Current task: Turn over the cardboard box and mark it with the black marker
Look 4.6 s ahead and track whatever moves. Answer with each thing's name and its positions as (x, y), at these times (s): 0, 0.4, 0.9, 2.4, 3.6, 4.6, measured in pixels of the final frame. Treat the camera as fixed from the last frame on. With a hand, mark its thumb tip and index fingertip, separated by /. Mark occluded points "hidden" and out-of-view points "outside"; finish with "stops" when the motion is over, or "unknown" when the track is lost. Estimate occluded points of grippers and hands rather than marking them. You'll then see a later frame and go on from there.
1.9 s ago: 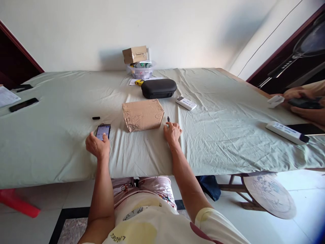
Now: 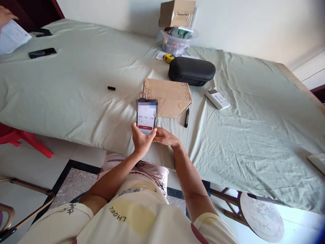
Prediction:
cardboard box with marker drawings: (167, 98) (167, 98) (167, 98) (158, 95) (164, 93) (157, 91)
smartphone with lit timer screen: (147, 117) (123, 106) (114, 109) (111, 112) stops
left hand: (154, 128)/(139, 122) (130, 118)/(116, 112) (118, 118)/(107, 113) (136, 100)/(136, 94) (144, 108)/(144, 108) (161, 119)/(140, 96)
right hand: (147, 140)/(143, 136) (154, 134)/(147, 124) (177, 123)/(170, 119) (183, 111)/(181, 109) (167, 118)/(171, 109) (158, 120)/(161, 113)

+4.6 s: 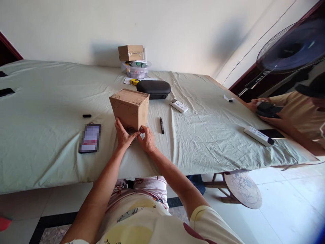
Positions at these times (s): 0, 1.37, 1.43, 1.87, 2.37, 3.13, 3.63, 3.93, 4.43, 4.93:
cardboard box with marker drawings: (131, 110) (130, 112) (130, 111) (139, 111) (144, 112) (145, 113) (143, 114) (142, 115) (139, 120) (135, 116)
right hand: (138, 133)/(139, 127) (141, 131)/(144, 123) (142, 131)/(144, 123) (143, 133)/(141, 133) (140, 132)/(138, 132) (140, 132)/(140, 133) (154, 124)/(162, 114) (158, 123)/(160, 116) (163, 122)/(160, 129) (153, 125)/(152, 127)

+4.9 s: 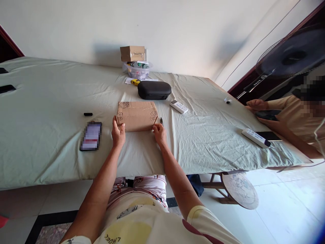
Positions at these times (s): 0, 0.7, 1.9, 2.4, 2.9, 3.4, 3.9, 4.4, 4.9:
left hand: (123, 124)/(116, 116) (129, 125)/(118, 121) (124, 127)/(113, 118) (117, 128)/(116, 122) (116, 128)/(116, 125) (126, 124)/(120, 116) (134, 124)/(133, 118) (132, 125)/(132, 118) (128, 125)/(124, 115)
right hand: (153, 125)/(152, 127) (148, 128)/(152, 126) (151, 128)/(150, 127) (151, 129)/(150, 128) (148, 127)/(150, 132) (150, 125)/(155, 115) (136, 129)/(134, 120) (153, 125)/(156, 114) (152, 127)/(159, 116)

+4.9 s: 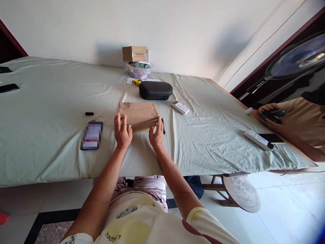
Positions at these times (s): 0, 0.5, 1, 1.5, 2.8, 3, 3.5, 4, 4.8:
cardboard box with marker drawings: (139, 116) (138, 116) (139, 116) (135, 113) (136, 110) (136, 109) (132, 111) (133, 112) (133, 114)
left hand: (129, 125)/(125, 115) (129, 125)/(125, 116) (130, 125)/(125, 116) (127, 125)/(121, 115) (136, 126)/(132, 117) (135, 125)/(133, 117) (131, 126)/(127, 118) (123, 122)/(116, 118) (136, 127)/(118, 115)
right hand: (152, 127)/(160, 116) (154, 127)/(160, 116) (154, 128)/(160, 116) (150, 131)/(151, 123) (134, 134)/(133, 124) (134, 131)/(134, 122) (144, 129)/(148, 117) (145, 129)/(148, 119) (141, 133)/(137, 126)

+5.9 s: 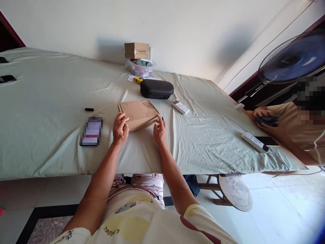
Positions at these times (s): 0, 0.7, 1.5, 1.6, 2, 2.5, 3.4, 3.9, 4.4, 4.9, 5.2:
cardboard box with marker drawings: (139, 115) (137, 113) (145, 105) (143, 106) (139, 106) (141, 108) stops
black marker: (163, 120) (163, 120) (163, 120) (163, 120) (163, 120) (163, 120) (163, 120) (164, 121) (156, 122) (164, 119) (167, 121)
left hand: (129, 124)/(129, 120) (126, 121)/(123, 117) (131, 125)/(129, 122) (131, 126)/(129, 122) (129, 126)/(128, 125) (130, 127)/(128, 121) (135, 107)/(134, 98) (135, 106)/(135, 100) stops
right hand: (156, 124)/(157, 115) (153, 126)/(154, 119) (151, 123)/(157, 113) (148, 124)/(151, 116) (145, 131)/(145, 124) (146, 130)/(145, 126) (147, 129)/(145, 125) (159, 127)/(159, 122) (158, 126)/(154, 124) (156, 122)/(162, 115) (164, 121)/(165, 119)

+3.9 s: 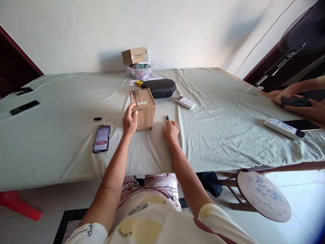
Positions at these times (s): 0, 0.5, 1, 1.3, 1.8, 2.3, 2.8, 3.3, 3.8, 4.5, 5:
black marker: (168, 120) (160, 122) (166, 118) (170, 120) (144, 126) (141, 125) (167, 116) (164, 118) (163, 120) stops
smartphone with lit timer screen: (102, 138) (102, 138) (102, 138) (102, 138) (102, 138) (102, 138) (102, 138) (103, 135) (104, 135) (120, 129) (135, 126)
left hand: (136, 110)/(136, 104) (135, 112)/(136, 104) (137, 110)/(136, 105) (137, 111)/(136, 105) (139, 118)/(136, 105) (139, 119)/(135, 105) (134, 125)/(128, 113) (101, 136)/(89, 135) (110, 141)/(96, 141) (133, 135)/(113, 132) (146, 133)/(126, 128)
right hand: (165, 127)/(164, 121) (163, 126)/(159, 125) (160, 122)/(166, 115) (168, 120)/(169, 118) (147, 130)/(144, 125) (143, 129)/(139, 124) (164, 117)/(164, 113) (161, 125)/(161, 120) (162, 123)/(162, 117) (148, 133)/(149, 122) (140, 145)/(139, 144)

